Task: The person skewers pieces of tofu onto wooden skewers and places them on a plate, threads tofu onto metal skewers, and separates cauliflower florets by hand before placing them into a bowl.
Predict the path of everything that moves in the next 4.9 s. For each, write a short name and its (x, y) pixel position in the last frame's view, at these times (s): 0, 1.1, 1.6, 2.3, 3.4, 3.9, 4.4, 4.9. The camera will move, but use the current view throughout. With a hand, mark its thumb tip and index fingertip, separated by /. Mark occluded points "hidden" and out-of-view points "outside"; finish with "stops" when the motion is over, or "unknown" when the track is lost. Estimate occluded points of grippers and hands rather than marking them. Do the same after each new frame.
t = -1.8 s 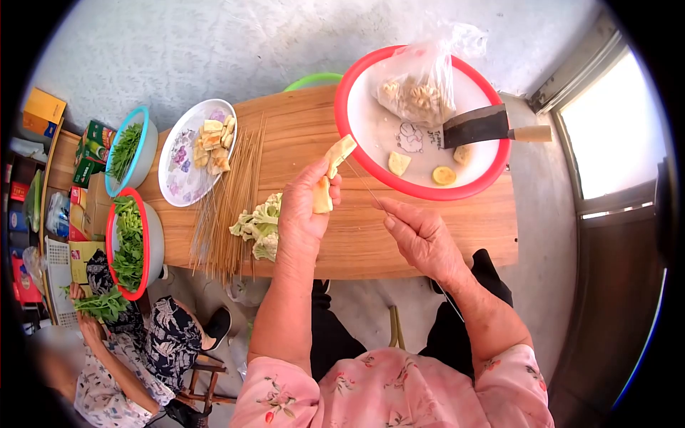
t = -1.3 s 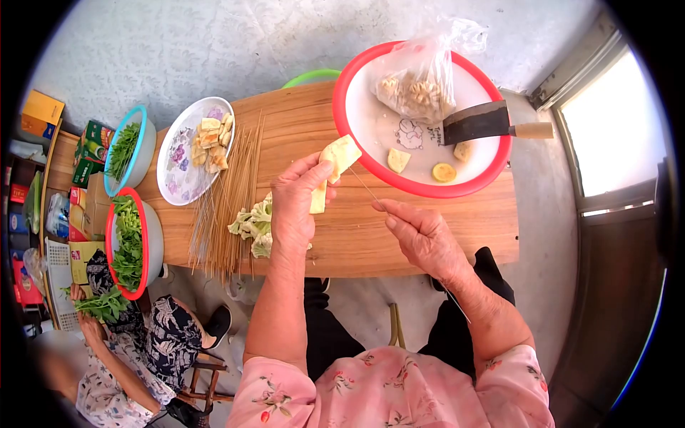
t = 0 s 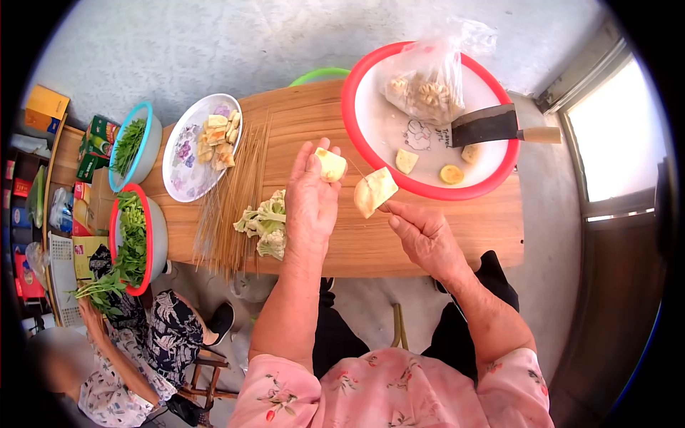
rectangular tofu piece: (375, 192) (361, 201) (362, 201) (364, 201) stops
small tofu piece: (330, 165) hidden (333, 164) (338, 166) (353, 175) stops
metal skewer: (390, 211) (379, 222) stops
right hand: (393, 220)/(384, 208) (381, 229)/(371, 215) (381, 230)/(371, 214) (382, 230)/(373, 216) (383, 226)/(378, 223) stops

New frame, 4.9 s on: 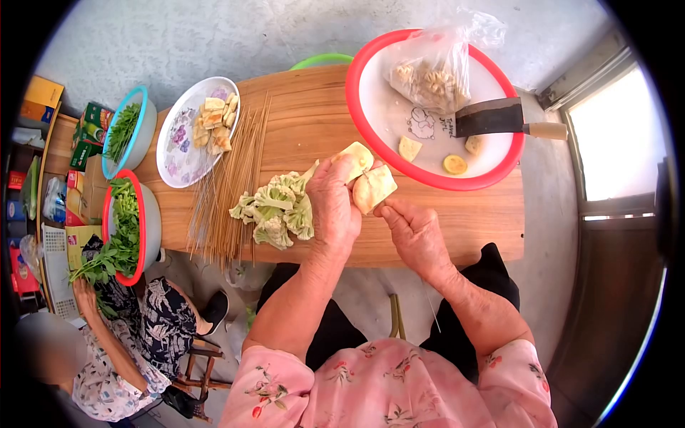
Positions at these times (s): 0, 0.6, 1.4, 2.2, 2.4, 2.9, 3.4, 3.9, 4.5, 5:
rectangular tofu piece: (375, 188) (359, 175) (448, 120) (206, 112) (217, 117) (219, 111) stops
small tofu piece: (358, 159) (344, 144) (452, 87) (205, 95) (220, 101) stops
metal skewer: (384, 211) (374, 201) (432, 153) (206, 156) (211, 161) (210, 162) hidden hidden hidden hidden
left hand: (348, 156)/(355, 153) (327, 141)/(338, 136) (415, 239)/(418, 246) (213, 161)/(218, 160) (213, 167)/(214, 164) (209, 172)/(204, 168) (212, 205)/(215, 209) (235, 266)/(232, 271) (233, 254)/(228, 257) (235, 259)/(234, 264)
right hand: (385, 211)/(381, 208) (381, 214)/(375, 210) (426, 166)/(415, 158) (391, 189)/(384, 182) (389, 192)/(381, 187) (386, 196)/(378, 192) (391, 198)/(381, 194) (382, 201)/(374, 196) unknown

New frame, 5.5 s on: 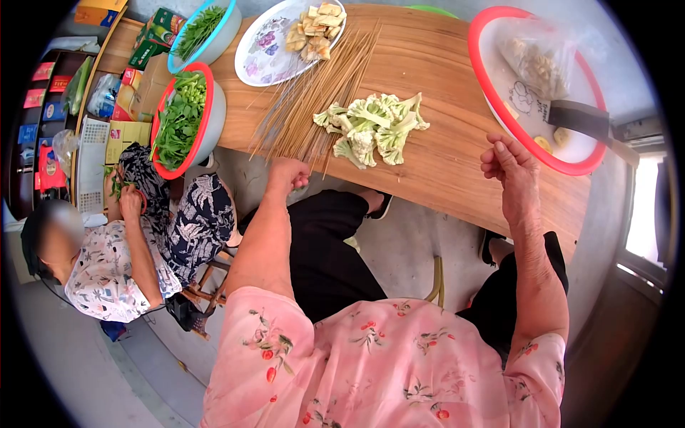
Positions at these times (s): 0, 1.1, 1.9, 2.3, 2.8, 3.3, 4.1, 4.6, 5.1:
metal skewer: hidden hidden (302, 166) (260, 187) (313, 160) (406, 179) (507, 166) (639, 170) (640, 175)
cauliflower floret: (325, 118) (325, 118) (325, 120) (288, 141) (330, 115) (350, 117) hidden hidden hidden
left hand: (308, 168)/(306, 172) (301, 184)/(305, 166) (290, 187)/(293, 190) (242, 214)/(246, 222) (302, 183)/(302, 194) (429, 212)/(425, 211) (391, 131)/(403, 115) (512, 112)/(510, 108) (510, 118)/(511, 112)

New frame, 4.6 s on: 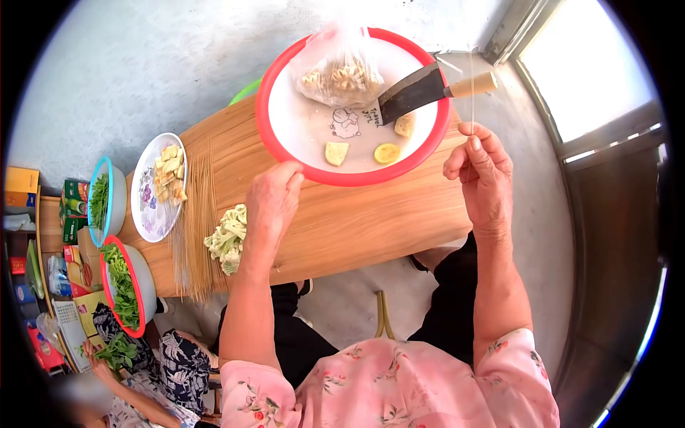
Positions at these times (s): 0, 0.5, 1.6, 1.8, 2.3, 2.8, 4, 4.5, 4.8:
metal skewer: (472, 102) (490, 97) (484, 105) (485, 113) (489, 110) (451, 153) (397, 201) hidden hidden
pale wedge-shaped tofu piece: (336, 153) (347, 155) (376, 162) (375, 162) (344, 131) (257, 268) hidden (281, 355) (276, 366)
round yellow slice: (386, 153) (386, 153) (386, 153) (388, 159) (366, 125) (277, 241) (256, 330) (281, 344) (284, 358)
translucent plastic scrap bag: hidden hidden hidden hidden hidden hidden (233, 309) (251, 308) (251, 308)
left hand: (299, 176)/(299, 171) (336, 157)/(337, 148) (384, 152)/(383, 146) (387, 155)/(381, 150) (359, 119)/(357, 118) (257, 242)/(256, 236) (247, 333)/(248, 331) (273, 346)/(271, 343) (279, 362)/(278, 359)
right hand: (473, 137)/(457, 129) (495, 145)/(481, 139) (494, 149)/(479, 142) (495, 149)/(480, 143) (499, 148)/(484, 143) (468, 159)/(453, 151) (413, 214)/(405, 207) (398, 217)/(391, 211) (388, 218)/(384, 211)

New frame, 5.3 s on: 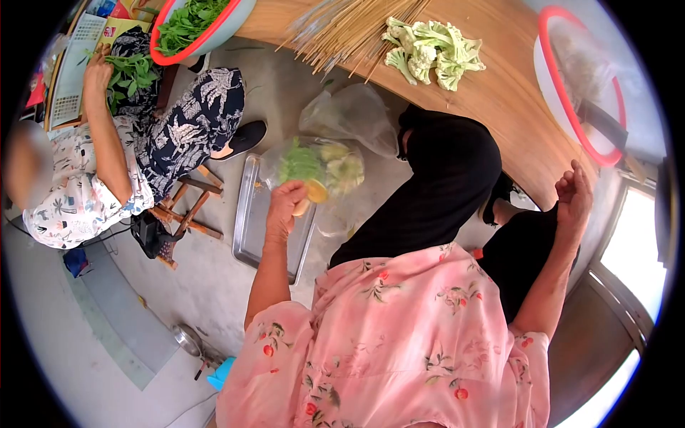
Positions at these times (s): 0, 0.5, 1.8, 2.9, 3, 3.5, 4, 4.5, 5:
metal skewer: hidden (578, 150) (557, 128) (548, 121) (548, 120) (546, 119) (547, 122) (571, 90) (545, 145)
pale wedge-shaped tofu piece: (301, 207) hidden (343, 123) (343, 121) (344, 124) (340, 130) (342, 132) (337, 119) (528, 95)
round yellow slice: (316, 190) (349, 171) (356, 111) (359, 116) (358, 119) (351, 126) hidden hidden hidden
translucent plastic scrap bag: (350, 118) (350, 118) (340, 96) (340, 93) (341, 95) (342, 103) (344, 115) stops
left hand: (311, 194)/(313, 192) (340, 160)/(351, 142) (347, 110)/(348, 111) (352, 109)/(352, 113) (350, 112)/(350, 116) (338, 127)/(350, 123) (338, 122)/(343, 123) (331, 115)/(333, 110) (525, 93)/(519, 75)
right hand: (580, 167)/(572, 160) (577, 167)/(569, 160) (561, 145)/(553, 141) (554, 139)/(544, 137) (553, 138)/(544, 136) (552, 137)/(543, 136) (552, 138)/(543, 137) (563, 149)/(556, 143) (538, 229)/(532, 216)

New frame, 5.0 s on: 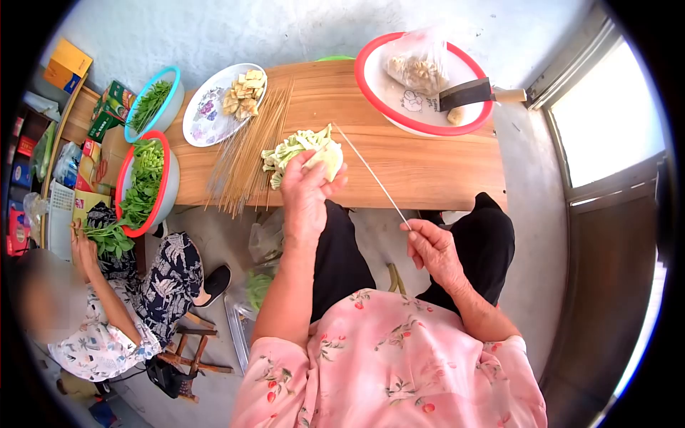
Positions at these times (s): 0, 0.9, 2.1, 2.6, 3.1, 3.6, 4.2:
metal skewer: (374, 175) (402, 226) (392, 230) (391, 229) (389, 227) stops
pale wedge-shaped tofu piece: (326, 160) (372, 205) (374, 199) (375, 197) (375, 199) (379, 198) (384, 204)
left hand: (319, 163)/(317, 152) (370, 203)/(368, 196) (365, 193)/(368, 194) (368, 194)/(370, 194) (371, 195)/(369, 193) (376, 196)/(376, 196) (380, 200)/(380, 200)
right hand: (412, 234)/(403, 229) (408, 240)/(400, 232) (402, 253)/(398, 237) (401, 252)/(397, 238) (396, 248)/(392, 238) (395, 235)/(390, 234) (387, 220)/(387, 223)

